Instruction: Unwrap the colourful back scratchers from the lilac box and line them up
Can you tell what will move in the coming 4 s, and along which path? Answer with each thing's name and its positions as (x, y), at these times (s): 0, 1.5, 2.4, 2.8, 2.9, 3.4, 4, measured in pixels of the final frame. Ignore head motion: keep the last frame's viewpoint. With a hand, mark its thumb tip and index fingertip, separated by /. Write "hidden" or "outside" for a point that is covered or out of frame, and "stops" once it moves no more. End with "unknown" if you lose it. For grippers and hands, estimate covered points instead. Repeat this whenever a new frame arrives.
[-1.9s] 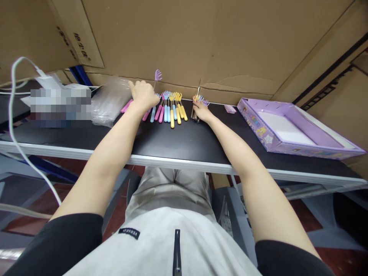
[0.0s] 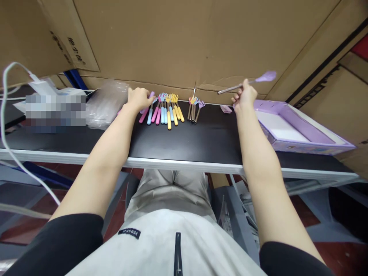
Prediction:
purple back scratcher: (248, 84) (198, 107) (196, 110) stops
left hand: (154, 96)/(150, 102) (151, 102)/(148, 102) (157, 108)/(148, 107) (154, 106)/(147, 105) (153, 106)/(146, 104) (153, 111)/(147, 110) (152, 112)/(146, 113)
right hand: (245, 72)/(242, 89) (194, 106)/(198, 107) (194, 107)/(194, 110) (189, 109)/(192, 105) (189, 110)/(192, 105) (189, 110)/(188, 104) (188, 112)/(186, 106)

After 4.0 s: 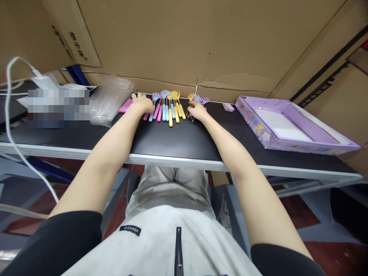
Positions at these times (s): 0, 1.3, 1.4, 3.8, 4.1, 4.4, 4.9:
pink back scratcher: (147, 114) (147, 114) (147, 114) (146, 98) (144, 99) (160, 82) (196, 87)
pink handle sleeve: (146, 117) (146, 117) (146, 117) (149, 109) (148, 110) (155, 92) (184, 96)
left hand: (152, 109)/(147, 109) (150, 111)/(146, 110) (149, 111)/(146, 113) (149, 98)/(144, 98) (147, 99)/(143, 100) (157, 92)/(155, 91) (185, 98)/(181, 99)
right hand: (189, 109)/(187, 103) (191, 104)/(189, 100) (195, 100)/(192, 98) (197, 100)/(193, 99) (197, 101)/(193, 99) (191, 94)/(190, 93) (182, 76)/(187, 92)

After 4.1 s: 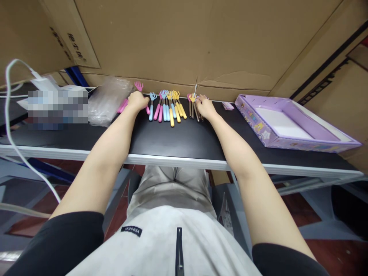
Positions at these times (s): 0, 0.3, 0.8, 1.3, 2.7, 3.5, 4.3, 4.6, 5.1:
pink back scratcher: (144, 99) (159, 82) (195, 86) (246, 78) (202, 101) (199, 106) stops
pink handle sleeve: (148, 110) (155, 92) (183, 95) (177, 95) hidden hidden hidden hidden hidden
blue back scratcher: (152, 107) (152, 107) (152, 107) (152, 107) (152, 107) (162, 84) (198, 80) (254, 84) (202, 98)
blue handle sleeve: (151, 113) (151, 113) (151, 113) (151, 113) (151, 113) (157, 93) (184, 92) (159, 88) hidden
left hand: (146, 100)/(142, 100) (156, 92)/(154, 91) (185, 98)/(180, 99) (180, 92)/(174, 96) (154, 104)/(149, 102) (160, 94)/(158, 92) (185, 94)/(182, 95) (163, 92)/(160, 92) (139, 93)/(132, 92)
right hand: (196, 100)/(193, 99) (190, 93)/(189, 93) (181, 76)/(186, 92) (242, 78)/(238, 82) (202, 103)/(201, 100) (190, 97)/(190, 97) (179, 76)/(191, 87) (246, 78)/(243, 84) (198, 97)/(200, 100)

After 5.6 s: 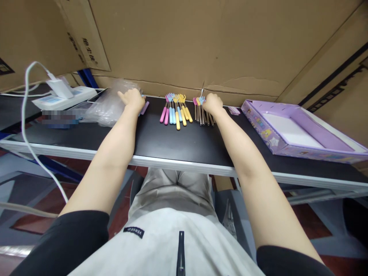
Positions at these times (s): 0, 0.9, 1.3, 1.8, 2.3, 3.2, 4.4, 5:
purple handle sleeve: (145, 108) (154, 114) (157, 116) hidden hidden hidden hidden hidden
pink back scratcher: (165, 109) (165, 109) (163, 108) (153, 103) (189, 81) (209, 86) (208, 89) (218, 96)
pink handle sleeve: (163, 115) (163, 115) (166, 110) (170, 103) (175, 94) (194, 95) (191, 97) (197, 106)
left hand: (145, 96)/(139, 96) (166, 105)/(162, 102) (163, 112)/(159, 114) (154, 112)/(150, 103) (175, 97)/(174, 96) (193, 99)/(188, 101) (190, 101)/(185, 104) (198, 107)/(190, 112)
right hand: (198, 102)/(205, 98) (210, 106)/(209, 106) (209, 107)/(209, 107) (210, 107)/(209, 108) (193, 96)/(197, 102) (195, 79)/(207, 91) (199, 94)/(202, 90) (195, 102)/(204, 103)

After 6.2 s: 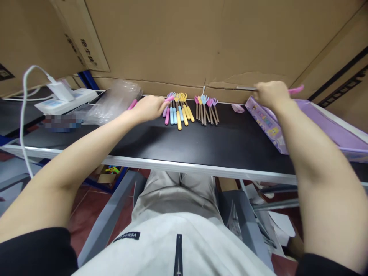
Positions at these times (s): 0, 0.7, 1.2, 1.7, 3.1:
pink back scratcher: (271, 90) (241, 95) (210, 103) (210, 110) (208, 110)
left hand: (172, 101)/(166, 107) (155, 100)/(142, 105) (167, 99)/(162, 98) (164, 109)/(161, 108) (170, 114)/(165, 112)
right hand: (252, 94)/(254, 91) (232, 100)/(235, 100) (209, 102)/(204, 103) (212, 113)/(203, 112) (205, 111)/(203, 111)

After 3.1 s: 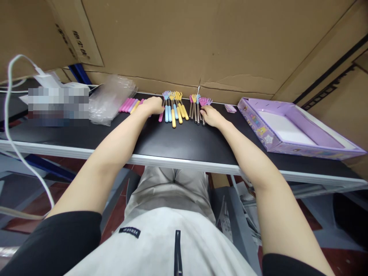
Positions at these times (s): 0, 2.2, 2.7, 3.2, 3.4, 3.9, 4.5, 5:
pink back scratcher: (162, 110) (162, 110) (162, 110) (162, 110) (162, 110) (160, 110) (157, 93) (203, 93)
right hand: (200, 110)/(198, 110) (201, 110)/(200, 107) (200, 108)/(198, 103) (190, 96)/(187, 91) (188, 95)/(185, 91) (191, 108)/(188, 105) (192, 110)/(188, 107) (187, 88)/(191, 100)

